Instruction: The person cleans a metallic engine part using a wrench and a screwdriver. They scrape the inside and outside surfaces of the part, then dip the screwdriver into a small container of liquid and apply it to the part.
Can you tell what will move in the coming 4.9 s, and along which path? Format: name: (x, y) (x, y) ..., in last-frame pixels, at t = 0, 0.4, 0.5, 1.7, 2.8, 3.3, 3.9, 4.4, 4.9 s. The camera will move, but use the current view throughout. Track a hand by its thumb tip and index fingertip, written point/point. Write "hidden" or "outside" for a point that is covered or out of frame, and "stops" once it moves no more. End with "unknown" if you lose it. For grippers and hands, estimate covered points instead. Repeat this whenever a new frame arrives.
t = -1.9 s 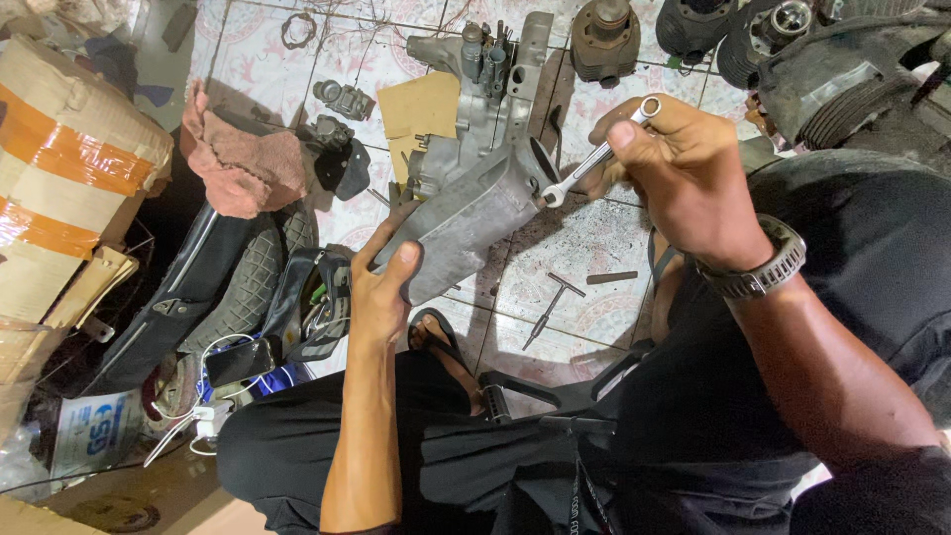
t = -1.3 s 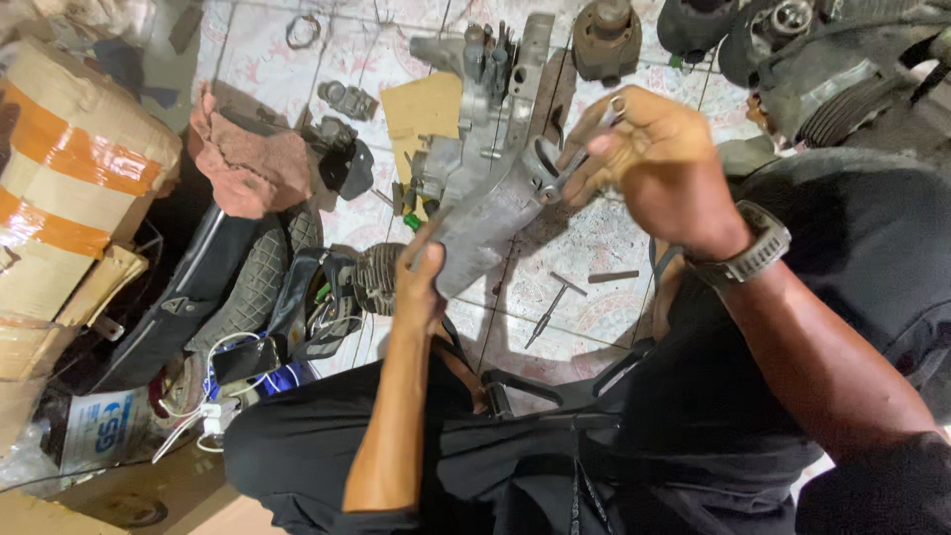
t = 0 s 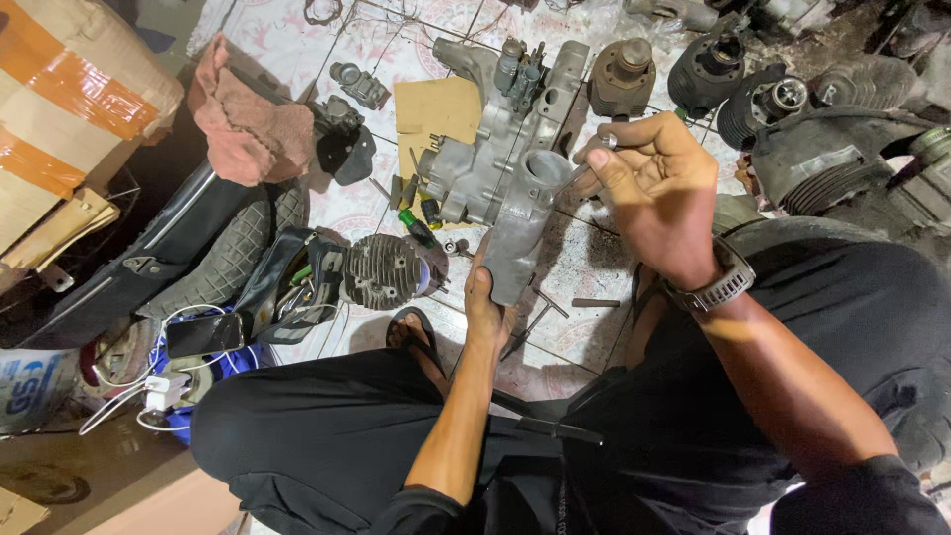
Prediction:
silver combination wrench: (578, 169) (589, 167) (589, 166) (607, 173) (609, 164) (614, 167) (615, 185) (627, 187) (633, 188)
left hand: (482, 273)/(493, 233) (483, 274)/(497, 233) (484, 276)/(500, 231) (495, 277)/(490, 229) (492, 277)/(493, 231) (500, 274)/(494, 228) stops
right hand: (587, 157)/(608, 141) (603, 145)/(599, 134) (608, 141)/(598, 134) (618, 137)/(607, 136) (636, 112)/(622, 110) (603, 164)/(604, 174) (595, 200)/(587, 199) (607, 207)/(600, 208) (614, 207)/(602, 215)

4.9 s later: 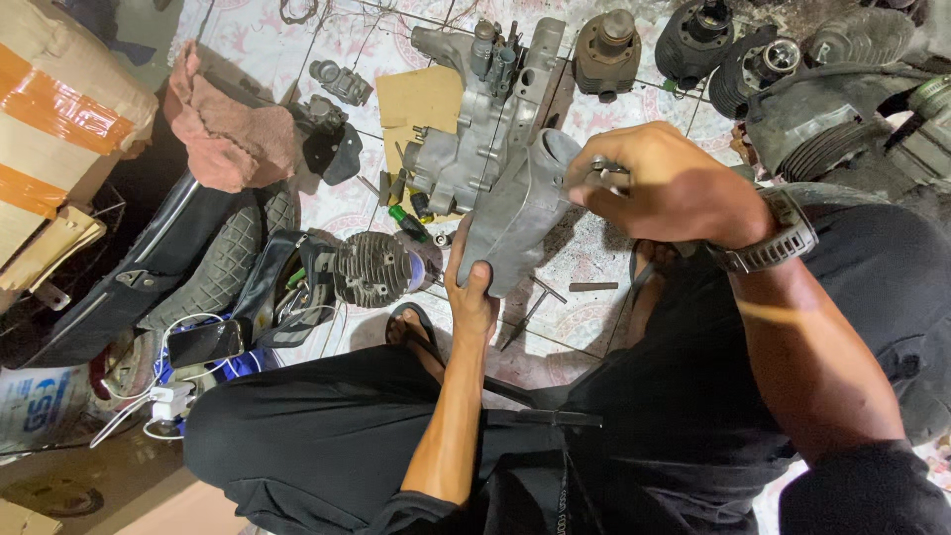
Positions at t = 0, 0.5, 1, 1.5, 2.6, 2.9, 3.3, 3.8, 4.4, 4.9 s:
gray cast metal engine housing: (517, 211) (504, 206) (492, 203) (495, 209) (507, 218) (513, 221) (508, 209) (553, 233) (555, 238) (563, 244)
silver combination wrench: (603, 166) (599, 160) (589, 168) (590, 171) (595, 168) (596, 169) (589, 184) (638, 176) (569, 163) (610, 177)
left hand: (482, 264)/(468, 215) (470, 267)/(456, 215) (485, 264)/(423, 223) (502, 275)/(420, 235) (522, 277)/(421, 240) (524, 282)/(425, 244) (495, 268)/(445, 220) (491, 277)/(508, 228) (514, 271)/(511, 227) (510, 280)/(520, 228)
right hand: (585, 189)/(573, 197) (601, 182)/(560, 157) (591, 182)/(545, 148) (588, 188)/(563, 164) (609, 181)/(579, 160) (601, 176)/(585, 173) (602, 191)/(588, 180) (633, 196)/(641, 172) (563, 169)/(545, 137) (588, 141)/(575, 124)

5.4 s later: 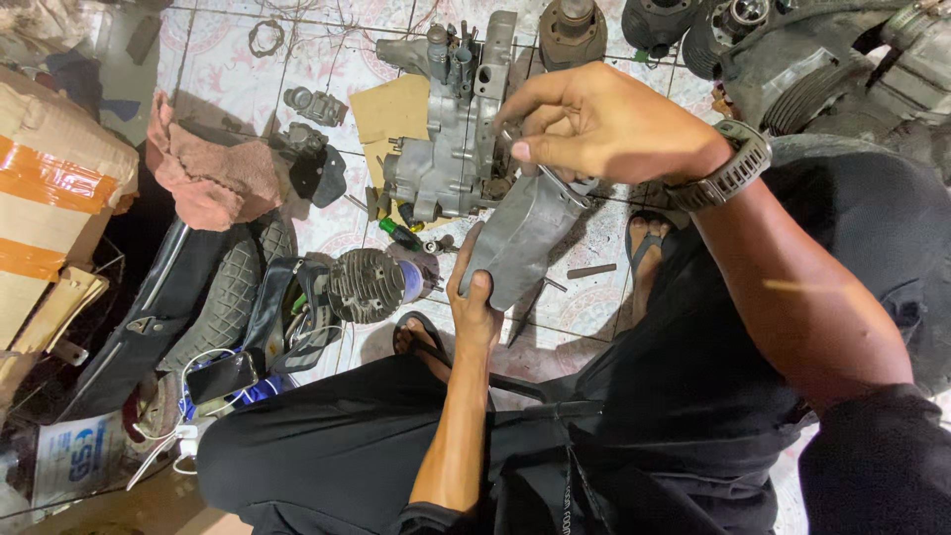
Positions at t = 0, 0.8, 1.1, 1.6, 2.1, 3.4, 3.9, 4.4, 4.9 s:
gray cast metal engine housing: (525, 235) (520, 232) (518, 231) (507, 229) (477, 207) (492, 218) (489, 217) (499, 217) (500, 217)
silver combination wrench: (545, 171) (538, 165) (536, 166) (513, 162) (525, 144) (524, 157) stops
left hand: (480, 278)/(479, 226) (481, 270)/(476, 226) (480, 268)/(475, 226) (470, 260)/(472, 227) (442, 269)/(474, 230) (518, 272)/(468, 228) (517, 270)/(467, 226) (524, 273)/(461, 219) (528, 274)/(467, 223)
right hand: (509, 156)/(497, 134) (512, 148)/(480, 132) (510, 147)/(486, 142) (495, 177)/(475, 155) (541, 126)/(539, 98) (522, 120)/(517, 125) (523, 117)/(521, 131) (508, 124)/(507, 109) (516, 119)/(516, 129)

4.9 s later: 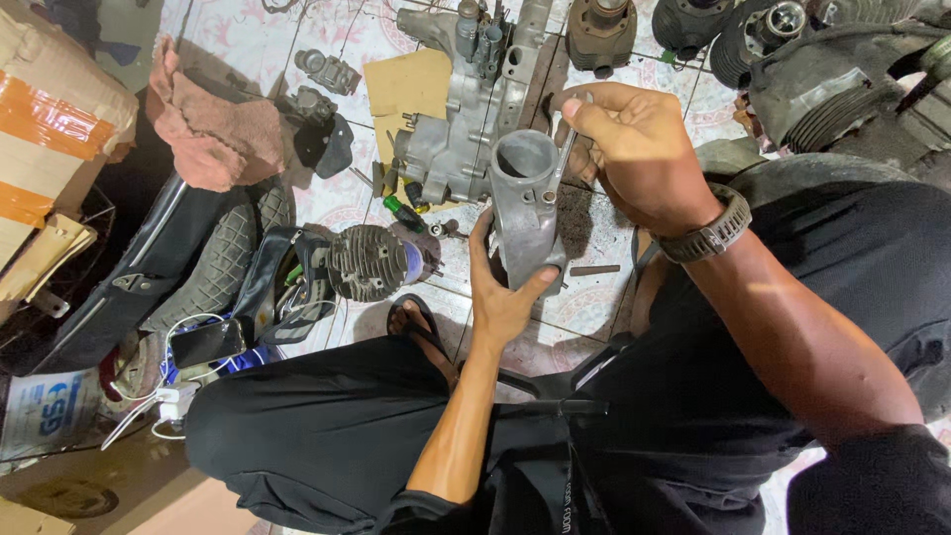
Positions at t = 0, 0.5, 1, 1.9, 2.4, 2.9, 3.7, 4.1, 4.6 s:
gray cast metal engine housing: (526, 208) (531, 212) (527, 210) (528, 210) (536, 217) (522, 200) (523, 205) (543, 224) (516, 198)
silver combination wrench: (565, 152) (569, 148) (563, 152) (568, 152) (567, 162) (566, 156) (563, 147) (570, 176) (578, 212)
left hand: (551, 269)/(490, 211) (554, 272)/(494, 213) (554, 271)/(489, 210) (558, 267)/(483, 212) (563, 270)/(489, 209) (552, 260)/(482, 211) (553, 268)/(484, 208) (575, 269)/(504, 209) (559, 252)/(476, 214)
right hand: (563, 106)/(560, 117) (567, 104)/(555, 108) (548, 114)/(556, 75) (547, 115)/(552, 120) (535, 137)/(537, 92) (513, 222)/(497, 208) (579, 97)/(569, 70) (524, 182)/(510, 141) (556, 218)/(559, 207)

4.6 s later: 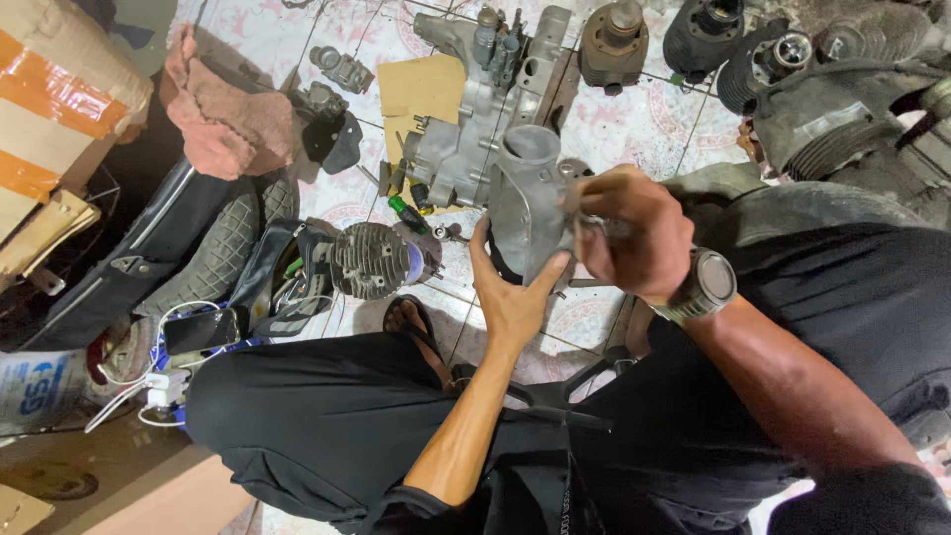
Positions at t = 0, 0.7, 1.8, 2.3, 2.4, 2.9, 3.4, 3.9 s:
gray cast metal engine housing: (528, 204) (534, 210) (519, 203) (552, 225) (540, 216) (511, 201) (552, 227) (508, 202)
silver combination wrench: (591, 220) (590, 149) (585, 144) (585, 167) (583, 164) (574, 145) (583, 164) (578, 145)
left hand: (567, 259)/(486, 216) (565, 268)/(491, 214) (554, 262)/(480, 214) (579, 270)/(504, 211) (574, 264)/(496, 213) (548, 259)/(475, 215) (579, 271)/(503, 212) (543, 253)/(478, 217)
right hand: (569, 225)/(572, 214) (596, 113)/(603, 83) (611, 111)/(618, 61) (550, 175)/(545, 147) (566, 193)/(565, 189) (614, 116)/(613, 73) (546, 175)/(540, 140) (613, 132)/(607, 103)

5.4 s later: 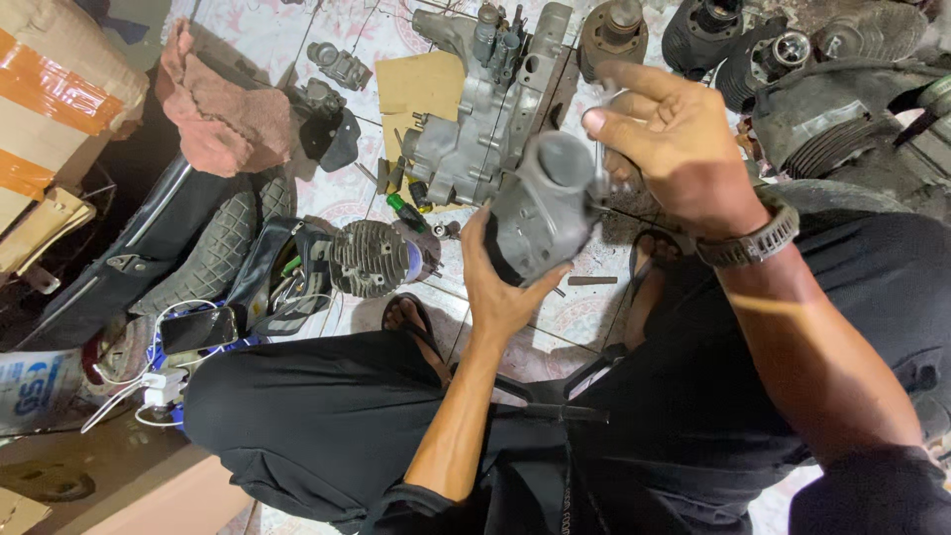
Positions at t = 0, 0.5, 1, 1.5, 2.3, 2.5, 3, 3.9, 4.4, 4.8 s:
gray cast metal engine housing: (541, 208) (537, 199) (520, 194) (524, 196) (531, 199) (532, 200) (536, 201) (532, 202) (537, 204) (533, 228)
silver combination wrench: (599, 149) (616, 143) (633, 136) (630, 153) (635, 159) (641, 157) (638, 162) (631, 165) (632, 171) (616, 191)
left hand: (565, 266)/(485, 206) (568, 253)/(487, 199) (557, 250)/(474, 202) (559, 251)/(475, 200) (558, 252)/(478, 199) (559, 253)/(477, 200) (560, 254)/(483, 201) (555, 254)/(474, 203) (558, 259)/(482, 206) (556, 283)/(484, 227)
right hand: (586, 122)/(587, 79) (575, 189)/(577, 187) (588, 136)/(590, 134) (581, 165)/(584, 162) (588, 172)/(592, 178) (593, 175)/(591, 172) (589, 172)/(608, 183) (585, 176)/(602, 183) (592, 181)/(603, 193) (587, 204)/(594, 221)

